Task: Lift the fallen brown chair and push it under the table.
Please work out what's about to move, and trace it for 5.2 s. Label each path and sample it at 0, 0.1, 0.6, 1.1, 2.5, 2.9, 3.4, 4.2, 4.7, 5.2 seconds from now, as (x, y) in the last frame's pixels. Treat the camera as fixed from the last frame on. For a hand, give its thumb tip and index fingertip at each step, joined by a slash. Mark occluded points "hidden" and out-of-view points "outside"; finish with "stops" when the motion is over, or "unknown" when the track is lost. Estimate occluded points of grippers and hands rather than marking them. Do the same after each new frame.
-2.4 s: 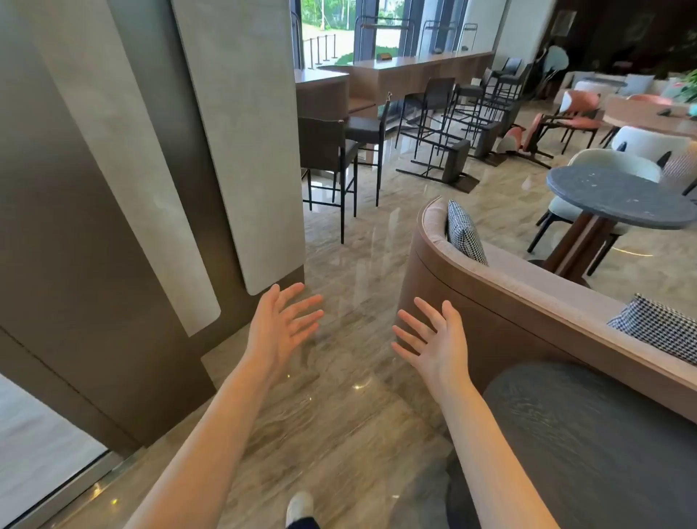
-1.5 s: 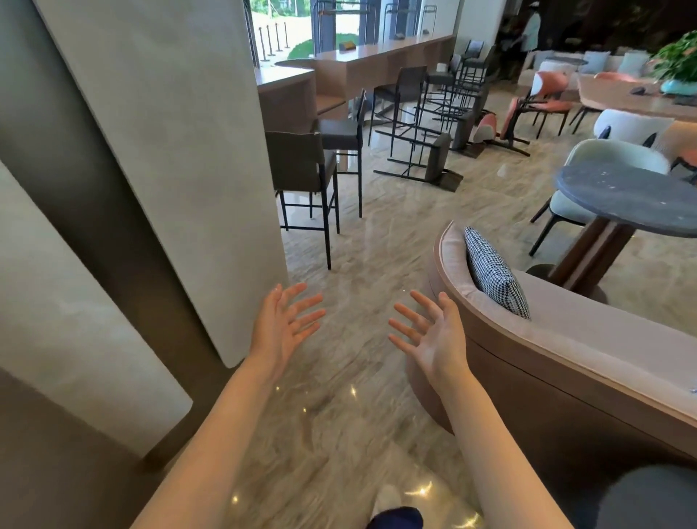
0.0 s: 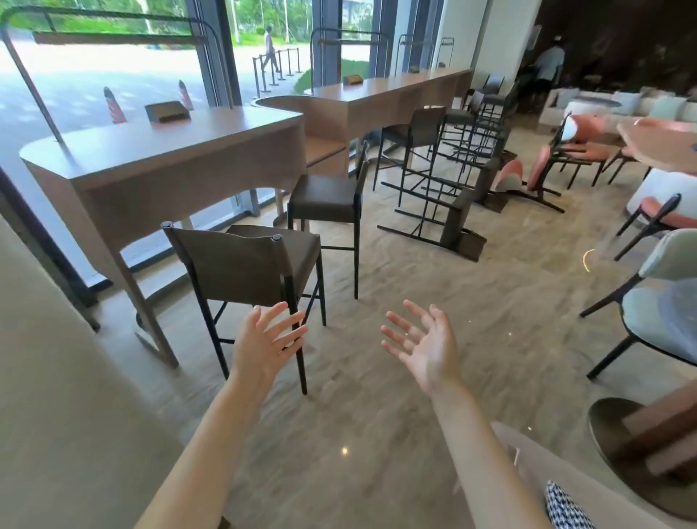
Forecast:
brown bar chair with black legs: (259, 270) (259, 270) (259, 270) (259, 270) (248, 260) (243, 258) (225, 249) (200, 239) (195, 234) (197, 230)
left hand: (259, 308)/(289, 307) (259, 295)/(286, 294) (262, 236)/(280, 236) (250, 194)/(256, 196) (194, 240)/(190, 244) (191, 243)/(185, 247) (180, 264)/(174, 255) (186, 249)/(184, 248) (181, 224)/(177, 233) (192, 222)/(178, 234)
right hand: (429, 309)/(403, 305) (415, 294)/(391, 292) (370, 224)/(354, 228) (324, 185)/(312, 191) (258, 245)/(257, 247) (258, 243)/(257, 246) (254, 230)/(253, 236) (235, 210)/(237, 216) (226, 206)/(226, 211) (227, 204)/(235, 204)

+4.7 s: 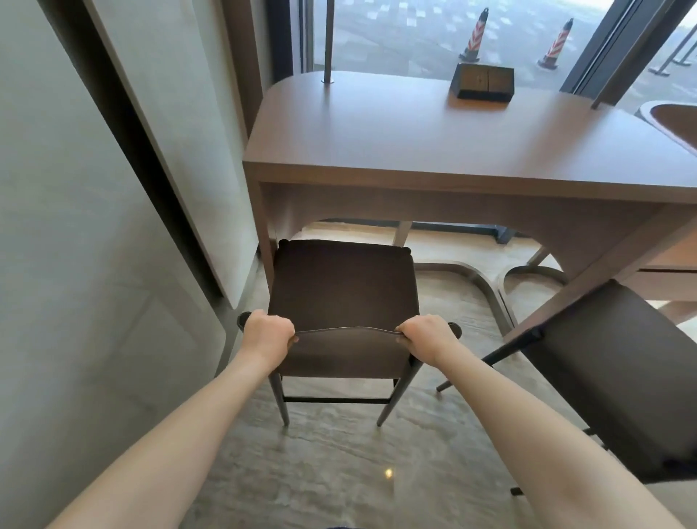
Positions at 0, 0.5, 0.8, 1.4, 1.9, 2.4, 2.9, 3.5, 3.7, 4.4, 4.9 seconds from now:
left hand: (297, 325)/(285, 331) (316, 331)/(288, 331) (321, 327)/(293, 329) (325, 279)/(337, 293) (326, 248)/(346, 261) (497, 396)/(512, 441) outside outside outside outside outside
right hand: (397, 330)/(395, 330) (403, 327)/(419, 330) (405, 325)/(420, 330) (376, 277)/(364, 278) (428, 276)/(408, 264) outside outside unknown

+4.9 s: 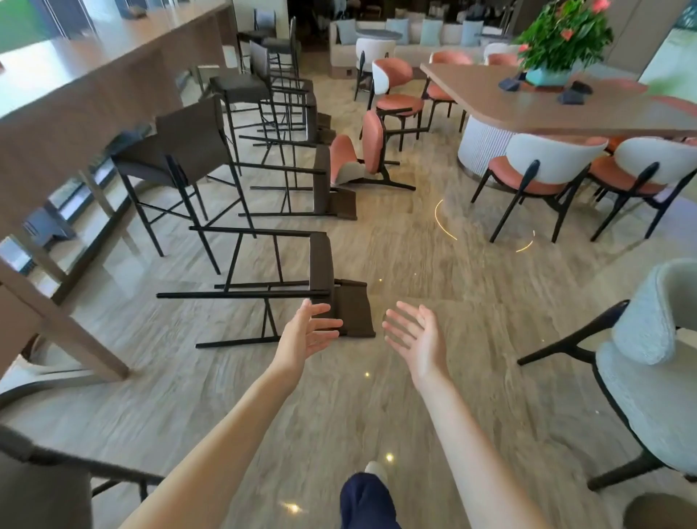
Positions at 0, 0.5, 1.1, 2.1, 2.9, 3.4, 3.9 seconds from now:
left hand: (309, 300)/(332, 307) (363, 199)/(378, 208) (357, 153)/(370, 161) (370, 152)/(377, 156) (351, 218)/(357, 219) (338, 263)/(344, 262) (366, 291)/(364, 288)
right hand: (419, 308)/(395, 305) (448, 204)/(429, 206) (418, 151)/(405, 155) (410, 138)/(400, 145) (385, 205)/(377, 211) (366, 249)/(360, 254) (365, 278)/(361, 281)

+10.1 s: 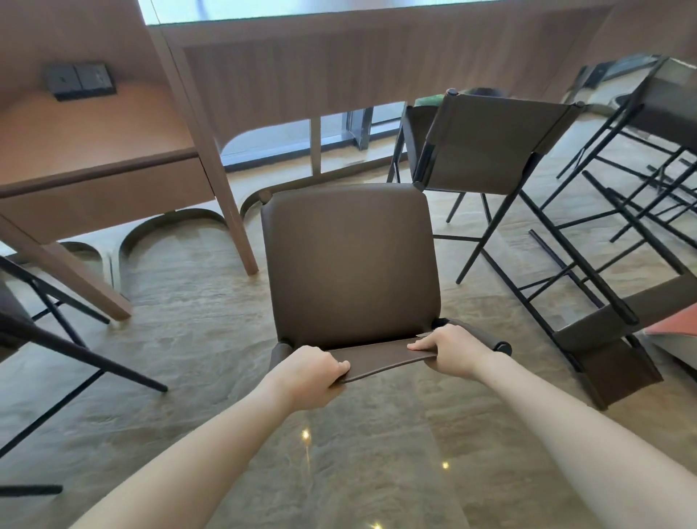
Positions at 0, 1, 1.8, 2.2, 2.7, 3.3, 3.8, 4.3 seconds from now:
brown bar chair with black legs: (354, 278) (344, 218) (336, 183) stops
left hand: (343, 374)/(342, 360) (326, 251)/(317, 260) (316, 187)/(300, 196) (315, 180)/(298, 188) (292, 123)/(300, 137) (284, 97)/(299, 104) (401, 104)/(415, 107) (578, 154)/(588, 167)
right hand: (428, 354)/(409, 348) (407, 249)/(412, 256) (383, 184)/(395, 184) (376, 178)/(390, 177) (376, 126)/(364, 155) (408, 104)/(391, 116) (523, 142)/(513, 161) outside

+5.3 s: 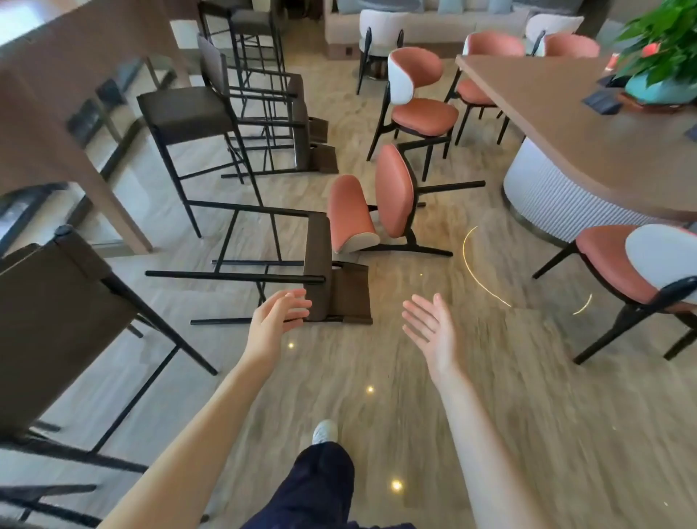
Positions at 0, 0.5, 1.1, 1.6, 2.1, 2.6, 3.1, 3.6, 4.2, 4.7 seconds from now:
left hand: (291, 297)/(307, 296) (310, 190)/(323, 195) (367, 160)/(373, 166) (411, 146)/(417, 148) (393, 140)/(395, 145) (360, 130)/(364, 131) (366, 147)/(368, 146) (411, 161)/(408, 162) (366, 247)/(363, 244) (348, 287)/(348, 283)
right hand: (433, 297)/(410, 300) (424, 207)/(401, 211) (455, 167)/(436, 173) (483, 132)/(466, 142) (448, 124)/(434, 135) (402, 102)/(393, 115) (387, 111)/(383, 123) (407, 125)/(406, 138) (365, 196)/(362, 206) (353, 240)/(351, 249)

